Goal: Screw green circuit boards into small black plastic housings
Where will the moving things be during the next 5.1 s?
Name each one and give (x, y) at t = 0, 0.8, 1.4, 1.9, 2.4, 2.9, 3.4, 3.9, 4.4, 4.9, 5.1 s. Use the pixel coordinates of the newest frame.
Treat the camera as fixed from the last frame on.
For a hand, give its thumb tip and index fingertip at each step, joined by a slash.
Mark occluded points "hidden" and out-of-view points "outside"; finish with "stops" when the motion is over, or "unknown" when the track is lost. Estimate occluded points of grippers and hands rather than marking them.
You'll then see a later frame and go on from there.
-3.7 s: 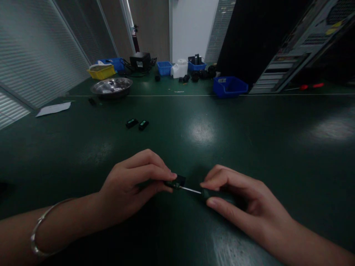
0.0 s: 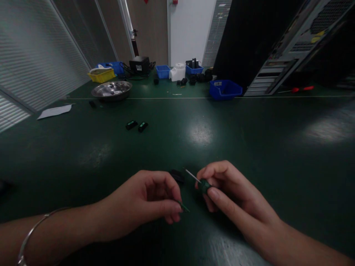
green-handled screwdriver: (206, 186) (208, 193) (218, 185) (217, 187) (214, 187) (215, 184) (211, 191) (208, 198) (209, 199) (216, 204) (220, 222)
small black plastic housing: (177, 177) (179, 178) (182, 199) (181, 203) (182, 204) (184, 204) (186, 207) (184, 204) (185, 205) (181, 199) (181, 198)
small green circuit board: (184, 207) (193, 198) (205, 191) (200, 192) (199, 192) (199, 188) (193, 198) (189, 204) (191, 205) (206, 228) (205, 223)
left hand: (183, 213)/(181, 209) (176, 182)/(176, 177) (172, 196)/(175, 199) (172, 196)/(184, 199) (174, 201)/(186, 200) (175, 203)/(189, 199) (178, 207)/(192, 206) (178, 206)/(189, 204) (181, 207)/(190, 205) (177, 202)/(185, 200) (175, 197)/(184, 195)
right hand: (208, 188)/(200, 181) (198, 202)/(190, 196) (205, 194)/(201, 189) (198, 195)/(198, 188) (195, 197)/(196, 190) (197, 192)/(196, 186) (191, 199)/(192, 198) (193, 204)/(189, 206) (199, 204)/(190, 208) (205, 210)/(199, 217) (218, 235)/(204, 244)

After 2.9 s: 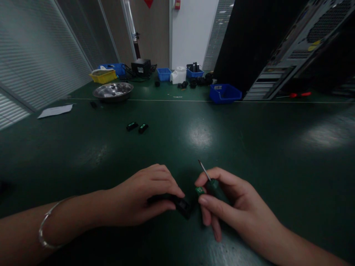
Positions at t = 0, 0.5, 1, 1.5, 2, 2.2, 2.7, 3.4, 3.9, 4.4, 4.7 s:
green-handled screwdriver: (214, 187) (211, 194) (208, 201) (209, 202) (215, 207) (220, 225) (217, 221) (214, 192) (211, 200) (208, 213) (209, 220)
small black plastic housing: (184, 207) (185, 210) (183, 206) (184, 207) (181, 202) (181, 200) (183, 207) (183, 213) stops
small green circuit board: (199, 191) (192, 200) (188, 207) (190, 208) (205, 231) (205, 226) (203, 212) (201, 196) (196, 201) (193, 205) (190, 207)
left hand: (174, 205)/(188, 202) (178, 209)/(191, 209) (178, 209)/(189, 207) (180, 210)/(189, 207) (176, 205)/(185, 202) (174, 199)/(184, 197) (175, 202)/(184, 200) (175, 209)/(186, 209) (178, 211)/(186, 209) (178, 212)/(182, 210) (179, 214)/(182, 212)
right hand: (197, 194)/(196, 189) (191, 202)/(191, 200) (193, 206)/(189, 209) (198, 207)/(190, 211) (204, 213)/(198, 220) (217, 239)/(203, 247) (211, 239)/(197, 235) (198, 198)/(199, 197) (197, 205)/(194, 206) (204, 216)/(187, 220) (206, 221)/(185, 223)

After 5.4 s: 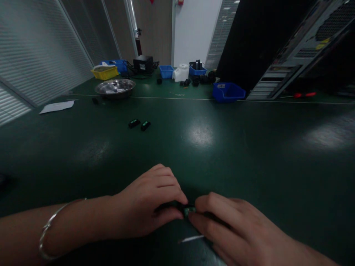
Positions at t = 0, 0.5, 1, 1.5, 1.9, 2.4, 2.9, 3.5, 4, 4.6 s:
green-handled screwdriver: (204, 236) (211, 219) (215, 202) (219, 228) (216, 231) (214, 239) (238, 235) (225, 194) (219, 186) (212, 186)
small black plastic housing: (187, 211) (185, 208) (195, 208) (194, 208) (194, 219) (190, 253) (107, 111) (115, 116) (116, 116) (118, 115)
small green circuit board: (189, 211) (189, 208) (196, 208) (194, 207) (194, 215) hidden hidden (116, 114) stops
small black plastic housing: (134, 123) (134, 123) (134, 123) (134, 123) (134, 123) (134, 123) (134, 123) (134, 123) (130, 119) (181, 194)
small green circuit board: (134, 122) (134, 122) (134, 122) (134, 122) (134, 122) (134, 122) (134, 122) (134, 122) (130, 118) (182, 194)
left hand: (183, 214)/(186, 210) (182, 211)/(189, 211) (184, 220)/(193, 214) (184, 216)/(191, 219) (182, 227)/(190, 223) (186, 232)/(188, 238) (115, 115)/(114, 114) (118, 121)/(116, 109) (135, 124)/(137, 117) (174, 203)/(185, 189)
right hand: (207, 223)/(189, 228) (204, 223)/(189, 225) (204, 205)/(197, 209) (211, 223)/(196, 225) (211, 228)/(197, 233) (209, 245)/(195, 256) (223, 233)/(209, 235) (211, 195)/(203, 197) (209, 190)/(201, 177) (208, 191)/(200, 184)

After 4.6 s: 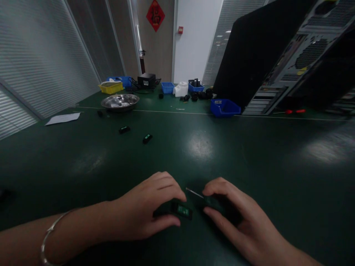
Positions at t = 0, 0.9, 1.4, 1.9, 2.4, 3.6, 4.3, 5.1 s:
green-handled screwdriver: (213, 202) (210, 196) (208, 200) (208, 200) (207, 201) (209, 192) (208, 199) (205, 202)
small black plastic housing: (183, 211) (175, 193) (176, 197) (176, 194) (177, 200) (175, 195) (175, 196) (177, 200)
small green circuit board: (183, 211) (175, 193) (176, 197) (176, 193) (177, 199) (175, 194) (175, 195) (177, 199)
left hand: (176, 221)/(187, 205) (168, 196)/(175, 191) (168, 200)/(175, 196) (170, 198)/(176, 194) (171, 204)/(177, 199) (170, 196)/(185, 186) (170, 200)/(181, 195) (171, 202)/(181, 198)
right hand: (209, 207)/(202, 200) (210, 198)/(197, 191) (209, 201)/(195, 195) (210, 201)/(196, 195) (207, 203)/(194, 197) (210, 197)/(197, 187) (210, 202)/(195, 194) (209, 206)/(192, 194)

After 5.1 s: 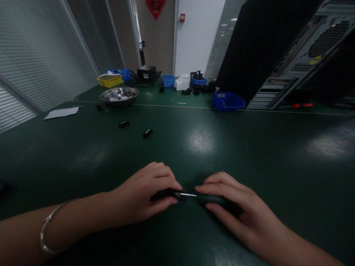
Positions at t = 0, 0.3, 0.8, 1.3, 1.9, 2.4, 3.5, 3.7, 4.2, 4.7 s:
green-handled screwdriver: (208, 199) (212, 191) (212, 194) (211, 196) (212, 197) (213, 195) (214, 205) (213, 204) (206, 205) (213, 197)
small green circuit board: (179, 194) (179, 193) (179, 194) (180, 194) (180, 196) (180, 198) (179, 198) (179, 198) (181, 201) (177, 202)
left hand: (172, 198)/(183, 194) (172, 202)/(183, 194) (172, 201)/(180, 194) (172, 197)/(179, 194) (171, 196)/(178, 199) (172, 198)/(177, 201) (173, 203)/(176, 198) (173, 202)/(176, 198) (173, 205)/(179, 199) (177, 225)/(189, 197)
right hand: (211, 202)/(194, 191) (212, 197)/(201, 185) (212, 198)/(199, 188) (213, 201)/(201, 193) (215, 203)/(202, 198) (215, 201)/(204, 192) (216, 210)/(206, 210) (216, 211)/(205, 211) (212, 212)/(194, 206) (214, 201)/(203, 192)

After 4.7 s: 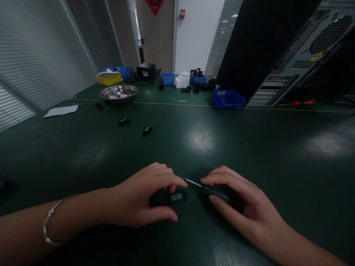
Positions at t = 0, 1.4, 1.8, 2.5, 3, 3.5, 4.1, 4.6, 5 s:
green-handled screwdriver: (212, 191) (208, 211) (211, 203) (215, 189) (225, 203) (217, 216) (222, 204) (212, 209) (211, 210)
small black plastic housing: (177, 197) (177, 208) (177, 207) (178, 205) (180, 210) (180, 210) (180, 210) (184, 212) (187, 214)
small green circuit board: (176, 197) (175, 212) (175, 212) (182, 203) (187, 197) (194, 207) (202, 202) (191, 211) (190, 212)
left hand: (177, 219)/(189, 192) (178, 226)/(185, 203) (175, 226)/(188, 201) (175, 201)/(181, 201) (185, 203)/(185, 192) (193, 215)/(192, 210) (180, 235)/(193, 197) (198, 245)/(187, 206) (198, 245)/(187, 207)
right hand: (213, 196)/(202, 187) (217, 221)/(196, 214) (216, 210)/(197, 203) (216, 193)/(208, 186) (212, 208)/(207, 200) (201, 219)/(191, 208) (207, 212)/(202, 204) (200, 220)/(193, 212) (199, 221)/(188, 211)

